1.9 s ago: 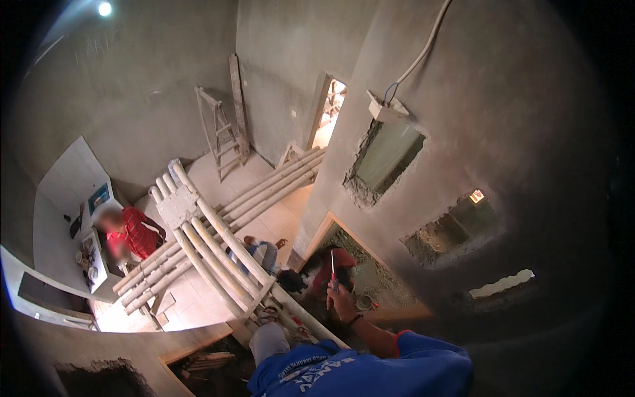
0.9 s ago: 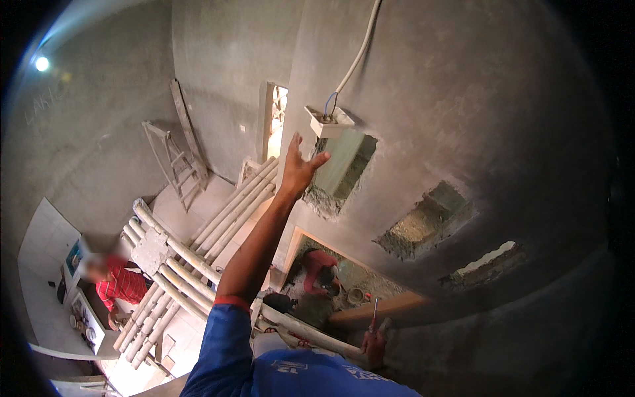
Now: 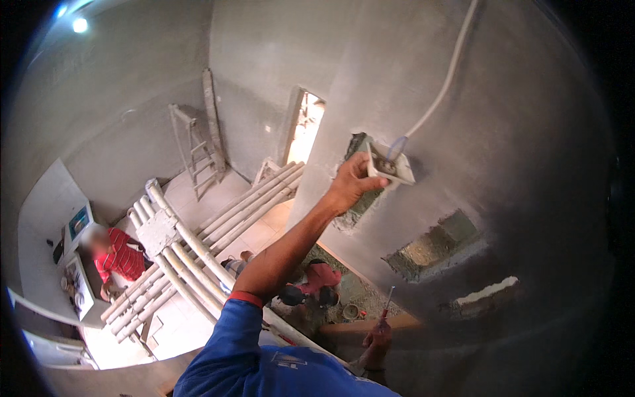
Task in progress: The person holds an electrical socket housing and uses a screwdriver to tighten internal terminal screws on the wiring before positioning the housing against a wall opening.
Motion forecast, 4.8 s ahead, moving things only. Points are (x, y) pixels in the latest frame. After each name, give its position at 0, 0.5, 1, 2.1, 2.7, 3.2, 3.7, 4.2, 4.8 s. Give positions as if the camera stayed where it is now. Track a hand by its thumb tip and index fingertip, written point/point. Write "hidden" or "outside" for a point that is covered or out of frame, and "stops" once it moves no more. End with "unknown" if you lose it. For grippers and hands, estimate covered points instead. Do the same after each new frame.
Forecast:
white square socket housing: (389, 166) (370, 155) (336, 144) (359, 159) (408, 189) (420, 188) (416, 184) (417, 180) (403, 172)
red and purple screwdriver: (384, 314) (446, 257) (165, 301) (454, 222) (476, 265) (469, 252) (465, 244) (473, 244) (485, 237)
white cable with blue and black wires: (447, 81) (444, 41) (388, 55) (457, 23) (488, 98) (478, 114) (474, 112) (471, 64) (457, 44)
left hand: (384, 181)/(380, 158) (374, 178)/(361, 147) (348, 157)/(323, 135) (367, 188)/(353, 148) (400, 227)/(396, 165) (420, 221)/(411, 175) (416, 215)/(409, 173) (414, 212)/(408, 171) (400, 201)/(390, 163)
right hand: (378, 326)/(376, 322) (431, 282)/(433, 254) (203, 330)/(176, 294) (453, 286)/(471, 237) (480, 309)/(499, 290) (476, 295)/(494, 276) (473, 286)/(490, 275) (481, 289)/(497, 271) (493, 283)/(504, 267)

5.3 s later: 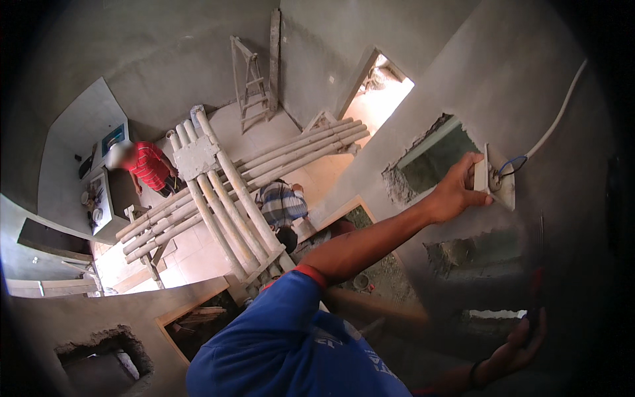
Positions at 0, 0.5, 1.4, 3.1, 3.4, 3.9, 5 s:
white square socket housing: (494, 179) (496, 180) (479, 146) (470, 125) stops
red and purple screwdriver: (539, 279) (535, 281) (531, 288) (527, 311) (527, 313) stops
white cable with blue and black wires: (561, 113) (553, 120) (522, 100) (517, 81) stops
left hand: (489, 204)/(491, 163) (493, 204)/(491, 166) (476, 166)/(462, 125) (360, 125)/(346, 106) (363, 123)/(346, 105) (361, 129)/(349, 112) (449, 159)/(430, 122)
right hand: (529, 321)/(543, 310) (525, 324)/(538, 314) (519, 326)/(533, 317) (509, 345)/(521, 337) stops

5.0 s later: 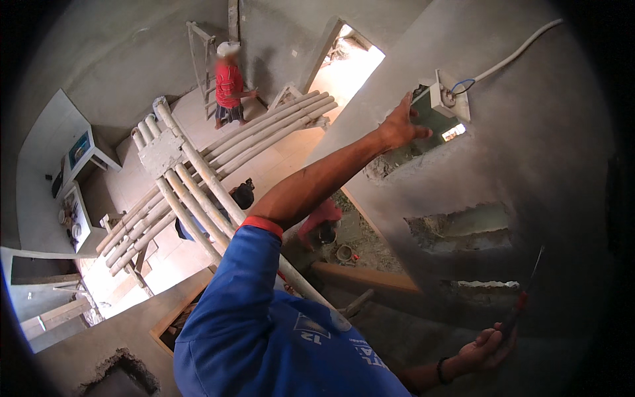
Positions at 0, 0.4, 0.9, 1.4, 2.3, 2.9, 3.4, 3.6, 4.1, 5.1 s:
white square socket housing: (449, 96) (451, 97) (455, 102) (455, 103) (457, 107) (457, 108) (459, 111) (459, 111) (461, 115) (463, 116)
white cable with blue and black wires: (516, 53) (518, 54) (521, 57) (524, 57) (525, 60) (531, 59) (534, 59) (534, 59) (535, 63) (536, 66)
left hand: (430, 136)/(407, 95) (451, 121)/(423, 78) (452, 122)/(445, 93) (453, 124)/(445, 95) (454, 127)/(450, 100) (453, 126)/(451, 103) (457, 130)/(454, 106) (457, 131)/(454, 106) (458, 134)/(456, 108) (460, 136)/(457, 109)

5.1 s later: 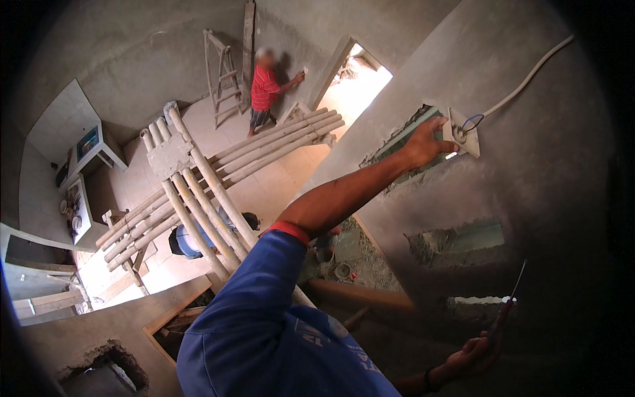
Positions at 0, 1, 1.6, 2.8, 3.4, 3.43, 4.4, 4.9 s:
white square socket housing: (460, 133) (462, 138) (481, 174) (481, 176) (478, 170) stops
red and purple screwdriver: (507, 308) (499, 303) (506, 261) (506, 229) (513, 220) (512, 220) (509, 218) (508, 217)
white cable with blue and black wires: (526, 81) (531, 75) (541, 128) (539, 130) (539, 123) stops
left hand: (456, 151)/(454, 126) (457, 154)/(454, 131) (471, 195)/(476, 165) (468, 199)/(475, 162) (465, 193)/(471, 158) stops
right hand: (488, 340)/(498, 332) (480, 334)/(494, 327) (495, 309)/(513, 308) (507, 273)/(518, 270) (523, 263)/(531, 258) stops

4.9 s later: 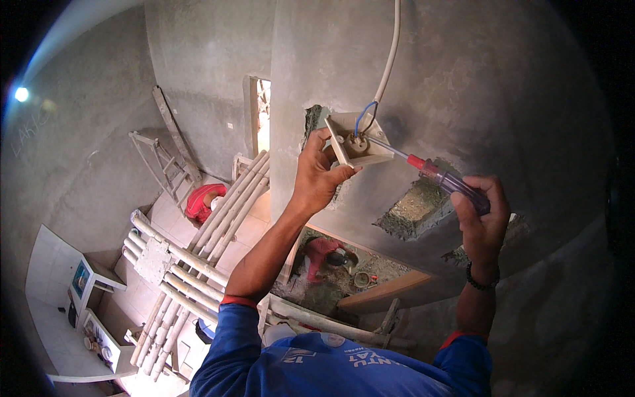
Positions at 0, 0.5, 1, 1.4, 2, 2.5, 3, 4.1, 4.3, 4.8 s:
white square socket housing: (358, 139) (355, 141) (346, 138) (345, 138) (347, 139) (351, 137) stops
red and purple screwdriver: (416, 162) (414, 157) (407, 157) (405, 154) (406, 157) (398, 147) (382, 131) (388, 135) stops
white cable with blue and black wires: (393, 52) (391, 52) (387, 48) (385, 46) (388, 45) (385, 46) (378, 44) (373, 48) stops
left hand: (360, 169)/(345, 131) (353, 168)/(339, 129) (343, 164)/(332, 122) (342, 164)/(328, 123) (344, 167)/(331, 124) (351, 164)/(336, 128) (349, 159)/(334, 128) (351, 158)/(334, 129) stops
right hand: (457, 196)/(466, 182) (460, 184)/(459, 171) (451, 195)/(446, 164) (454, 182)/(447, 166) (445, 183)/(445, 160) (447, 156)/(456, 98) (439, 134)/(438, 92) (442, 151)/(437, 107) (446, 152)/(437, 105) (446, 151)/(442, 105)

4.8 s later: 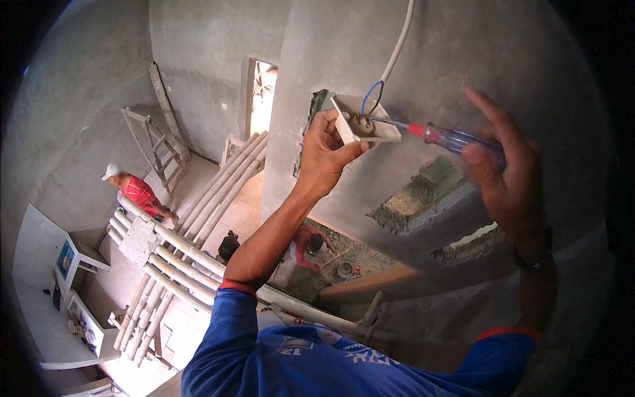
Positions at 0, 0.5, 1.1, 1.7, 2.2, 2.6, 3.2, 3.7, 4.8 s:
white square socket housing: (364, 120) (361, 117) (364, 118) (368, 119) (369, 120) (370, 120) (373, 124) (375, 125) (378, 128)
left hand: (368, 145)/(353, 114) (366, 142)/(349, 113) (366, 144)/(339, 93) (373, 143)/(345, 91) (349, 113)/(354, 90) (355, 105)/(368, 96) (375, 96)/(374, 101) stops
right hand: (467, 150)/(471, 105) (464, 150)/(465, 114) (462, 155)/(460, 121) (460, 162)/(460, 127) (464, 158)/(461, 129) (465, 165)/(460, 141) (459, 161)/(458, 131) (457, 170)/(457, 139) (464, 160)/(458, 117)

